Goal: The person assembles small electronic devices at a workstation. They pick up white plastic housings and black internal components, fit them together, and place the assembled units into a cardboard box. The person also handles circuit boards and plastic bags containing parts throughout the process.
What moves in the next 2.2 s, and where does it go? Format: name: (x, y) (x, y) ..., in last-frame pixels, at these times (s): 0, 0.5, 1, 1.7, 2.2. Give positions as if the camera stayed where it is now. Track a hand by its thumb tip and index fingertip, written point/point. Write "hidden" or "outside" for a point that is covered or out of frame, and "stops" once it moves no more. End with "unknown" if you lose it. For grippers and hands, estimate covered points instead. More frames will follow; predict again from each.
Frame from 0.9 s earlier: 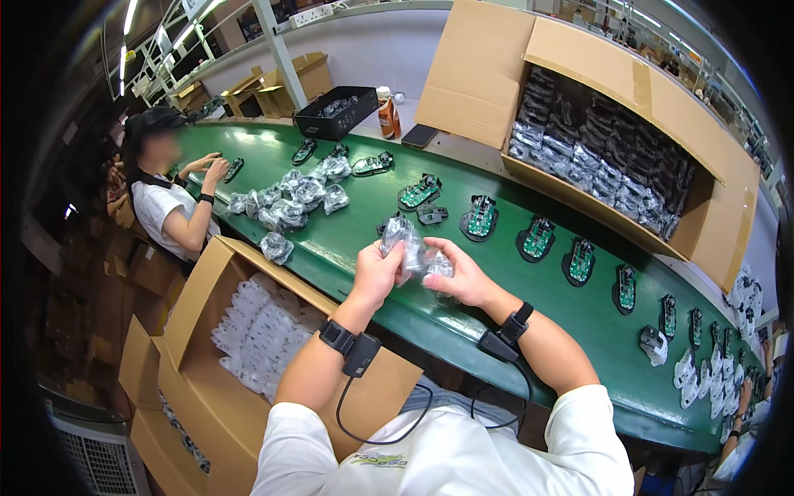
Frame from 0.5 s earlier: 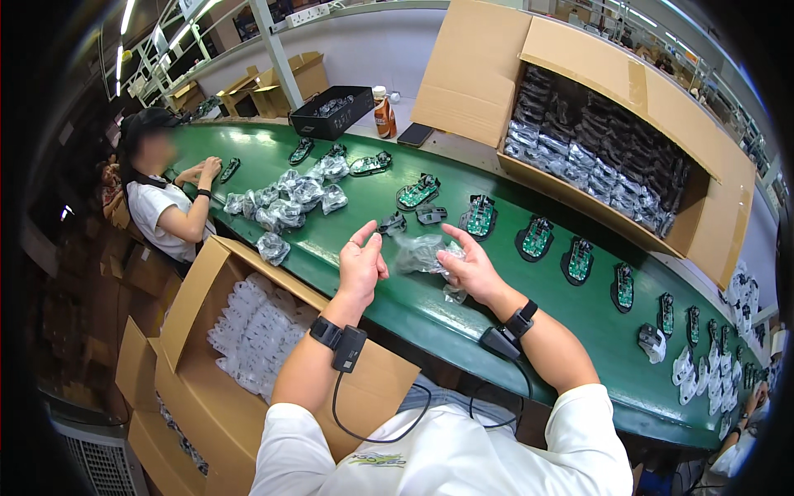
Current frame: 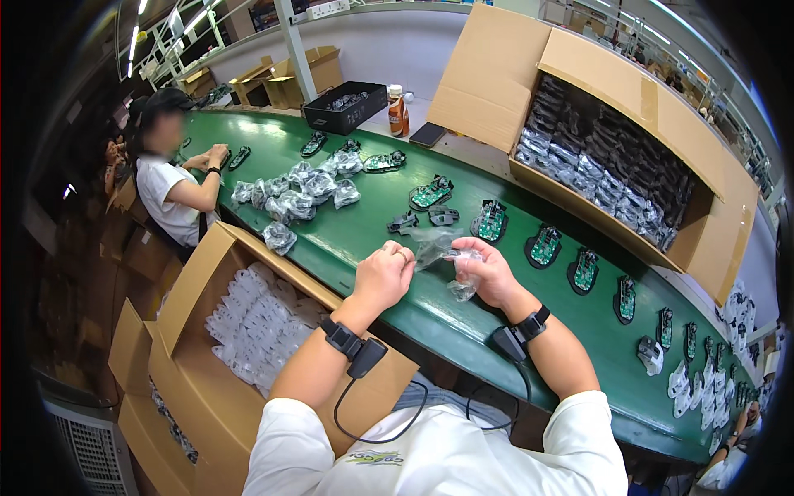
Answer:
clear plastic parts bag: (440, 252) (428, 234) (391, 187) (480, 279) hidden
clear plastic parts bag: (346, 193) (346, 193) (354, 197) (363, 200) (358, 244)
black plastic component: (443, 216) (443, 216) (443, 216) (443, 216) (399, 233)
left hand: (414, 266)/(409, 260) (407, 248)/(402, 251) (366, 181)/(362, 179) (367, 207)/(365, 190) (354, 227)/(355, 228)
right hand: (458, 253)/(454, 243) (450, 237)/(453, 241) (411, 156)/(420, 162) (481, 286)/(474, 269) (417, 250)/(415, 224)

